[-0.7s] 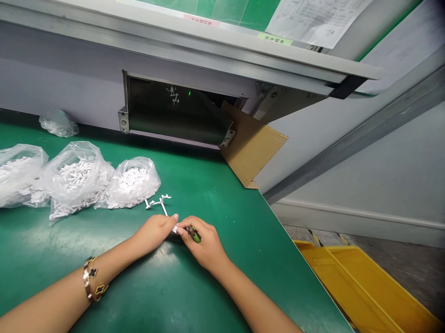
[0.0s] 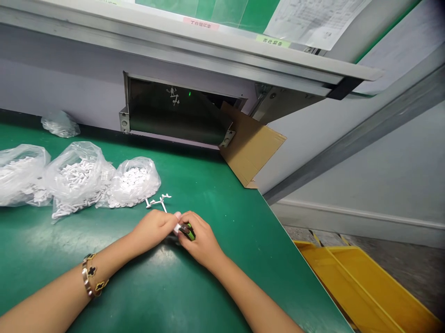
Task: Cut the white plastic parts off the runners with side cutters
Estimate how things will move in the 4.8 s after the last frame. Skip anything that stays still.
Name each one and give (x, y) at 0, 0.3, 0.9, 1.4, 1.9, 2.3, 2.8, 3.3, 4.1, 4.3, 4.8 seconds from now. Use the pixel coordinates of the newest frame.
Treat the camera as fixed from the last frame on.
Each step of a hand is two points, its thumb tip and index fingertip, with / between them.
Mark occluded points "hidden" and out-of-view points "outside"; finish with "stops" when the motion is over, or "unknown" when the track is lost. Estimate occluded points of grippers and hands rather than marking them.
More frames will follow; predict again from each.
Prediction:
green-handled side cutters: (188, 231) (177, 235) (182, 223) (193, 217) (185, 230) (185, 229) (186, 229) (185, 232) (187, 230) (184, 228) (175, 230)
white plastic runner: (161, 203) (161, 203) (168, 205) (170, 192) (180, 202) (179, 203) (180, 203) (181, 203) (181, 205) (178, 211) (165, 214)
small white plastic parts: (177, 228) (145, 191) hidden hidden hidden hidden hidden hidden hidden hidden (146, 193)
left hand: (177, 212)/(163, 230) (141, 183)/(151, 185) (164, 209)/(156, 213) (167, 195)/(161, 210) (173, 203)/(167, 220) (174, 202)/(167, 221) (174, 203)/(167, 222) (175, 203)/(169, 221) (175, 205)/(170, 223) (174, 204)/(169, 222) (146, 189)/(152, 190)
right hand: (182, 232)/(175, 227) (180, 235)/(169, 226) (190, 226)/(179, 221) (189, 222)/(194, 221) (181, 231)/(186, 227) (182, 230)/(187, 227) (182, 229)/(187, 227) (180, 232)/(185, 229) (186, 230)/(188, 230) (183, 231)/(186, 233) (175, 231)/(168, 217)

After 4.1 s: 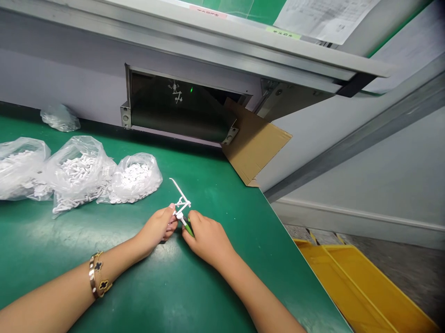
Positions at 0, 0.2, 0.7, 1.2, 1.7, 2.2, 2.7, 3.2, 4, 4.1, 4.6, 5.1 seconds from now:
green-handled side cutters: (188, 227) (185, 225) (177, 227) (190, 230) (189, 220) (185, 225) (185, 224) (201, 209) (178, 238) stops
white plastic runner: (183, 202) (180, 208) (166, 211) (174, 225) (171, 222) (175, 229) (174, 225) (180, 260) stops
small white plastic parts: hidden hidden (148, 189) hidden hidden hidden hidden (169, 207) (93, 154) (75, 153) hidden hidden
left hand: (177, 202)/(171, 220) (176, 201)/(171, 218) (148, 185)/(154, 186) (176, 205)/(169, 216) (168, 200)/(166, 215) (173, 205)/(170, 220) (172, 207)/(169, 221) (168, 198)/(163, 214) (97, 155)/(101, 163) (80, 150)/(79, 154) (102, 154)/(107, 141) (90, 151)/(96, 143)
right hand: (187, 227)/(189, 227) (184, 228)/(187, 230) (176, 227)/(170, 213) (184, 230)/(183, 232) (185, 223)/(191, 222) (184, 229)/(186, 227) (185, 228)/(187, 229) (198, 213)/(199, 216) (182, 239)/(170, 236) stops

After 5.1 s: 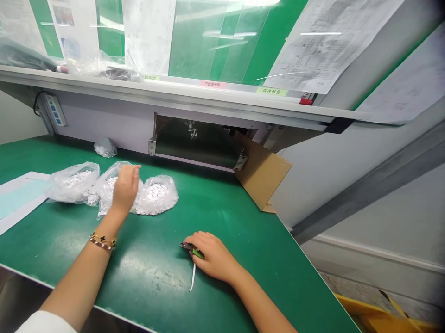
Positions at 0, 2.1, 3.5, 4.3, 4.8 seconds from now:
green-handled side cutters: (193, 250) (186, 254) (206, 236) stops
left hand: (133, 171)/(136, 166) (79, 233)/(81, 231) (203, 251)/(206, 250) (200, 244)/(201, 249) (197, 247)/(195, 253)
right hand: (197, 253)/(186, 248) (195, 259)/(185, 255) (201, 242)/(207, 240) (203, 243)/(205, 240) (206, 237)/(204, 236)

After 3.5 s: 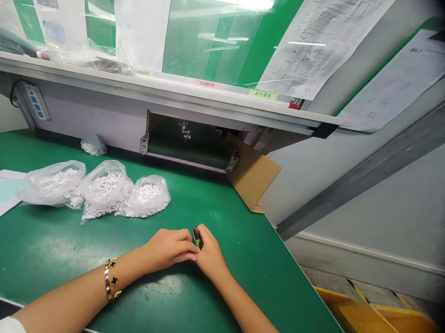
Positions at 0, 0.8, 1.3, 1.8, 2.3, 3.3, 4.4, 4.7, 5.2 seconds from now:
left hand: (194, 256)/(197, 253) (192, 248)/(192, 252) (188, 251)/(186, 257) (185, 252)/(188, 262) (186, 251)/(186, 260) (191, 248)/(185, 251) (184, 234)/(187, 237) (184, 237)/(187, 239) (184, 239)/(183, 242)
right hand: (192, 245)/(198, 244) (195, 246)/(196, 243) (198, 240)/(196, 239) (199, 240)/(194, 240) (197, 240)/(193, 241) (190, 231)/(196, 239) (192, 231)/(197, 234) (190, 234)/(196, 232) (189, 236)/(195, 235)

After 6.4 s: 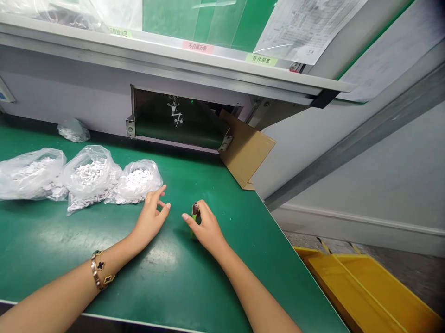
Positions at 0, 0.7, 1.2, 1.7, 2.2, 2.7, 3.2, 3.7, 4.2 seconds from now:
green-handled side cutters: (195, 214) (174, 140) (188, 197) (188, 218) (184, 224) (180, 231) (182, 234) (184, 235) (181, 230)
white plastic runner: (177, 117) (166, 114) (153, 185) (174, 190) (175, 187) (167, 188) (167, 192) (169, 194) (171, 195)
left hand: (167, 204)/(168, 191) (173, 206)/(176, 210) (166, 194)/(165, 193) (166, 198)/(159, 203) (160, 191)/(158, 209) (167, 199)/(165, 218) (169, 201)/(164, 219) stops
right hand: (185, 213)/(193, 217) (168, 129)/(172, 128) (190, 196)/(184, 188) (188, 218)/(181, 209) (180, 229)/(185, 225) (178, 230)/(182, 224) (179, 231)/(183, 228) (183, 234)/(184, 231) (184, 235)/(185, 237)

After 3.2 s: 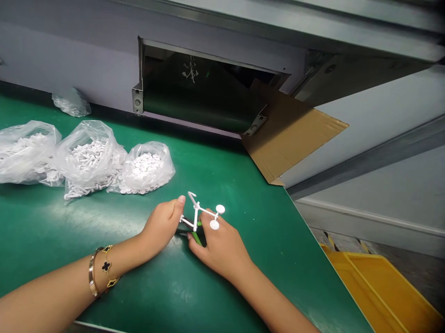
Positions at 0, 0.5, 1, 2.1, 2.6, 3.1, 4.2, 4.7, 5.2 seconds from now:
green-handled side cutters: (195, 235) (198, 236) (195, 230) (201, 231) (234, 223) (207, 221) (201, 230) (200, 228) (240, 223)
white plastic runner: (199, 211) (199, 212) (196, 210) (195, 218) (204, 225) (187, 233) (191, 238) (183, 233) (202, 285)
small white plastic parts: hidden hidden hidden (168, 197) hidden hidden hidden hidden (178, 202)
left hand: (184, 197)/(176, 218) (184, 200)/(174, 219) (185, 197)/(174, 216) (171, 184)/(171, 202) (184, 197)/(184, 210) (183, 197)/(180, 215) (187, 203)/(181, 221) (189, 202)/(182, 222) (177, 192)/(177, 209)
right hand: (193, 232)/(197, 228) (197, 235)/(199, 231) (198, 237)/(200, 240) (197, 231)/(189, 217) (218, 226)/(220, 227) (202, 223)/(211, 221) (198, 231)/(203, 229) (199, 232)/(201, 234) (220, 228)/(214, 226)

